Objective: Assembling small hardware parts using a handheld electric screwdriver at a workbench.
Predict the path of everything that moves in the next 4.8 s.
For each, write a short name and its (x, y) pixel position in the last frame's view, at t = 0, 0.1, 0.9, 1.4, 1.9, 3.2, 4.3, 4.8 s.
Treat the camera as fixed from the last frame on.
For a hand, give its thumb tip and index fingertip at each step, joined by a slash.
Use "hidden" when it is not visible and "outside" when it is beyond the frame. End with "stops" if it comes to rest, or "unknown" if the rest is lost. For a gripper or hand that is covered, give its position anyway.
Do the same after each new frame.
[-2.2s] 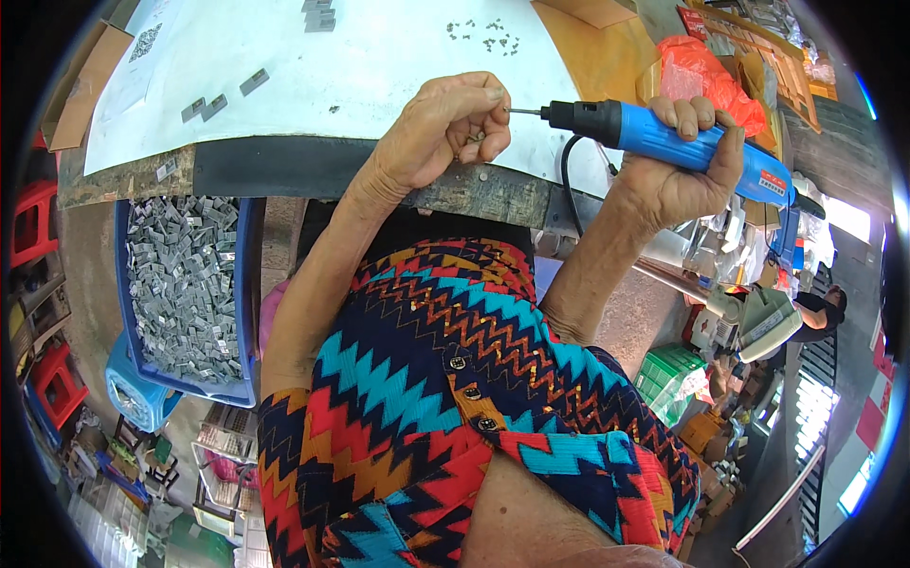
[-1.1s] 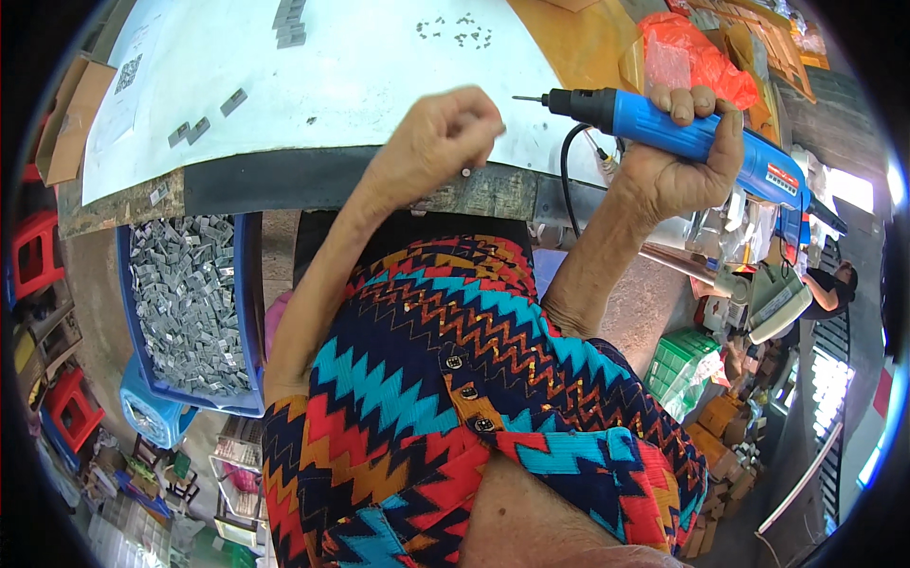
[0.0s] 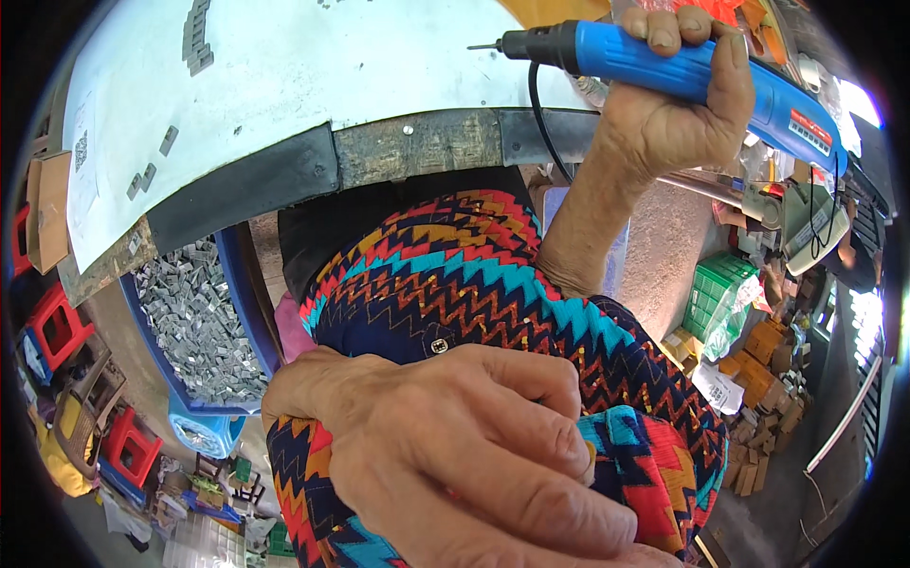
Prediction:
blue electric screwdriver: (671, 68) (668, 64) outside outside outside outside outside outside
left hand: outside outside/(612, 566) outside outside (369, 49)/(351, 28) (384, 50)/(376, 42) (363, 44)/(372, 40) (361, 43)/(386, 39)
right hand: (743, 68)/(740, 35) (742, 56)/(722, 15) outside outside outside outside outside outside

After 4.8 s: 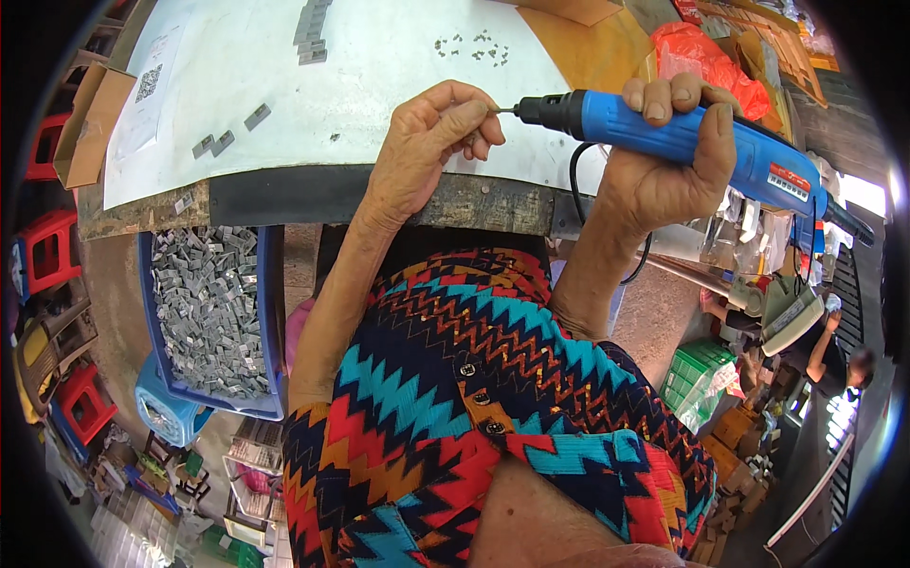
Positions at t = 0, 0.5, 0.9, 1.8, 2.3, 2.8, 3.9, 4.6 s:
blue electric screwdriver: (680, 133) (673, 128) (683, 142) (675, 148) (680, 167) (657, 152) (612, 101) (566, 68)
row of grey metal plates: (310, 27) (310, 27) (310, 27) (326, 3) (378, 24) (386, 69) stops
small grey metal plate: hidden hidden hidden hidden hidden (399, 133) (420, 137) (425, 139)
left hand: (480, 106)/(496, 108) (470, 97)/(488, 107) (355, 28)/(359, 23) (385, 28)/outside (445, 47)/(405, 10) (378, 122)/(371, 112) (411, 137)/(408, 131) (417, 137)/(412, 130)
right hand: (734, 126)/(718, 91) (725, 118)/(709, 88) (715, 128)/(722, 101) (696, 130)/(709, 103) (701, 150)/(706, 123) (668, 128)/(676, 98) (574, 65)/(582, 38) (484, 45)/(501, 12)

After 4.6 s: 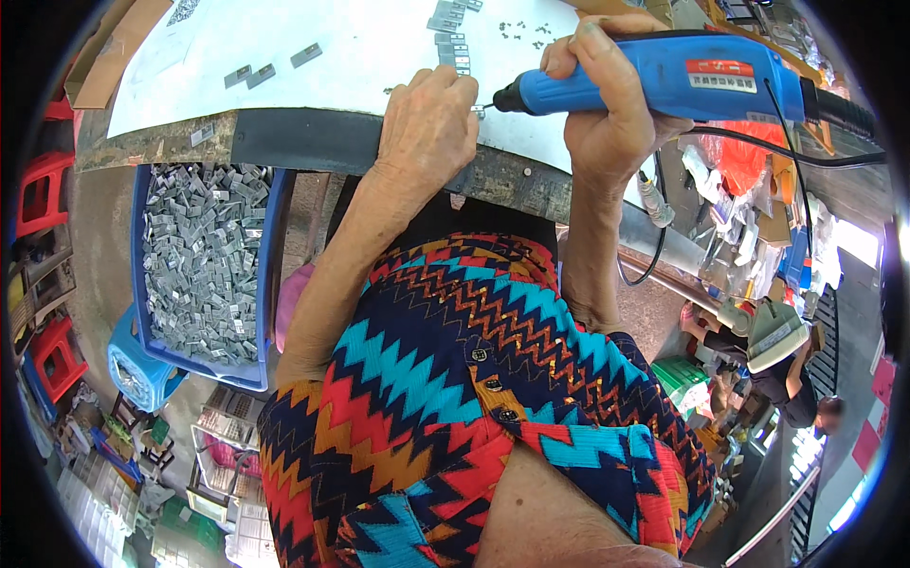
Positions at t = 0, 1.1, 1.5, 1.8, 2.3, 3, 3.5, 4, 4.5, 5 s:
blue electric screwdriver: (660, 80) (635, 60) (617, 48) (617, 47) (637, 71) (712, 136) (705, 104) (695, 91) (706, 129) (712, 140)
small grey metal plate: (478, 114) (481, 113) hidden hidden hidden (475, 112) (376, 76) (350, 68) stops
left hand: (468, 111)/(463, 103) (469, 112)/(463, 105) (468, 115)/(464, 107) (472, 117)/(469, 106) (475, 114)/(473, 105) (466, 116)/(458, 106) (382, 81)/(373, 77) (369, 62)/(369, 50) (511, 101)/(516, 83) (512, 109)/(515, 91)
right hand: (596, 39)/(613, 16) (565, 29)/(597, 4) (520, 33)/(563, 14) (499, 39)/(550, 18) (546, 52)/(560, 19) (676, 112)/(701, 79) (686, 67)/(696, 68) (679, 56)/(691, 52) (695, 92)/(711, 80) (703, 105)/(720, 91)

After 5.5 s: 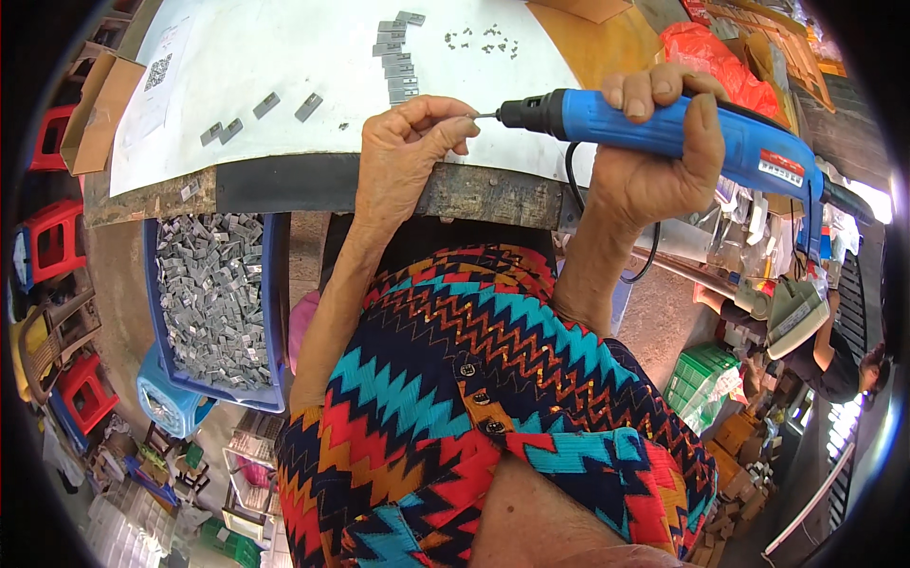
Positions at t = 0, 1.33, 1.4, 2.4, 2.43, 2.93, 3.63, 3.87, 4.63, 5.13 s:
blue electric screwdriver: (671, 132) (672, 133) (668, 133) (638, 122) (633, 118) (616, 95) (634, 110) (640, 118) (594, 62) (540, 19)
small grey metal plate: (408, 112) (408, 112) (408, 112) (415, 112) (412, 115) (416, 119) (417, 129) (409, 129) stops
left hand: (469, 125)/(472, 115) (402, 117)/(406, 107) (391, 118)/(390, 111) (409, 120)/(409, 109) (408, 121)/(408, 109) (408, 122)/(404, 114) (410, 115)/(407, 107) (392, 102)/(390, 94) (398, 105)/(397, 93) (403, 106)/(406, 92)
right hand: (714, 114)/(705, 73) (725, 128)/(720, 89) (722, 126)/(714, 86) (654, 97)/(658, 57) (648, 93)/(652, 54) (588, 58)/(605, 29) (615, 75)/(632, 55) (625, 85)/(638, 54) (557, 30)/outside outside

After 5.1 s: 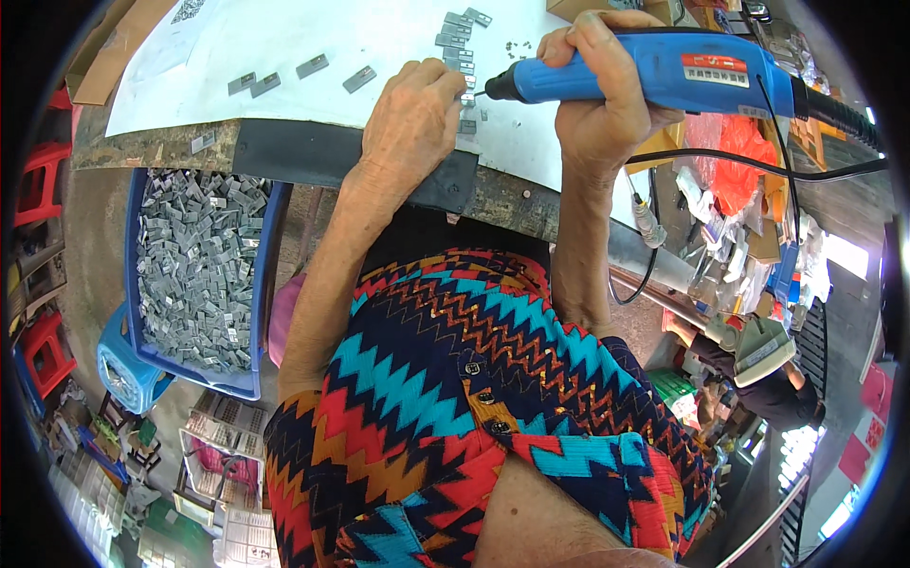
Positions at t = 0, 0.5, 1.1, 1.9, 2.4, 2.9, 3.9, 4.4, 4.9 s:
blue electric screwdriver: (651, 75) (628, 59) (621, 62) (616, 57) (596, 35) (606, 49) (707, 142) (697, 101) (686, 109)
small grey metal plate: (466, 101) (467, 104) (469, 102) (473, 101) (469, 101) (467, 105) (446, 111) (354, 62) (353, 62)
left hand: (454, 101)/(459, 89) (457, 98)/(458, 87) (457, 100)/(457, 89) (458, 104)/(452, 92) (454, 104)/(454, 90) (461, 104)/(457, 94) (444, 108)/(439, 99) (349, 72)/(349, 61) (420, 82)/(431, 62)
right hand: (604, 22)/(624, 8) (570, 17)/outside (549, 21)/(574, 5) (556, 50)/(580, 39) (496, 26)/(532, 1) (505, 31)/(551, 6) (679, 110)/(697, 81) (666, 60)/(688, 56) (672, 74)/(686, 66)

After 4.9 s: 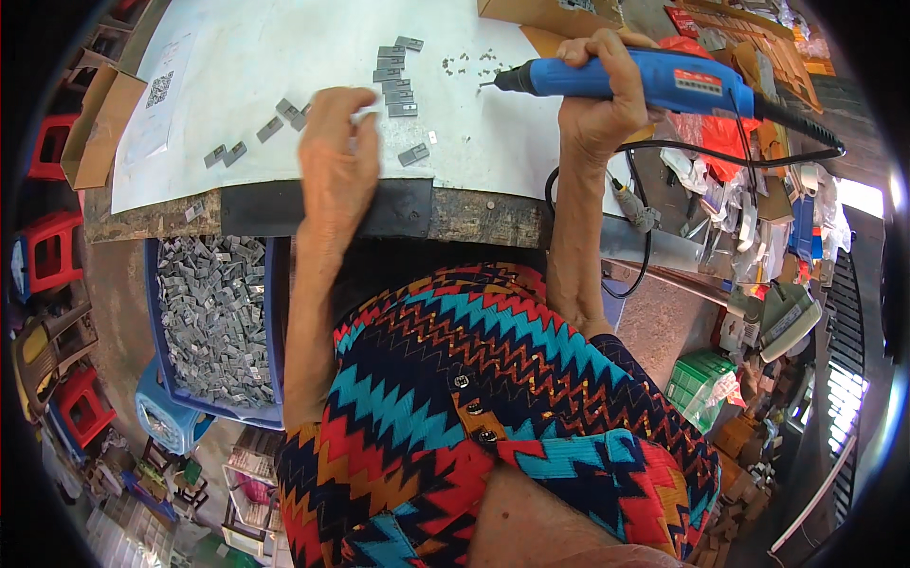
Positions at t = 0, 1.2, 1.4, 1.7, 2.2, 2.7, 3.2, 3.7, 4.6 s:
blue electric screwdriver: (634, 80) (638, 103) (636, 104) (637, 106) (634, 108) (626, 107) (620, 101) (547, 39) (481, 35)
left hand: (368, 120)/(372, 99) (466, 112)/(460, 104) (470, 115)/(466, 109) (471, 118)/(469, 110) (400, 111)/(402, 101) (403, 116)/(404, 102) (403, 119)/(402, 107) (409, 121)/(406, 112) (414, 121)/(408, 111)
right hand: (607, 47)/(624, 33) (639, 74)/(650, 57) (634, 76)/(647, 56) (633, 77)/(648, 55) (634, 81)/(644, 58) (620, 79)/(634, 55) (609, 69)/(619, 45) (495, 10)/outside (418, 18)/outside

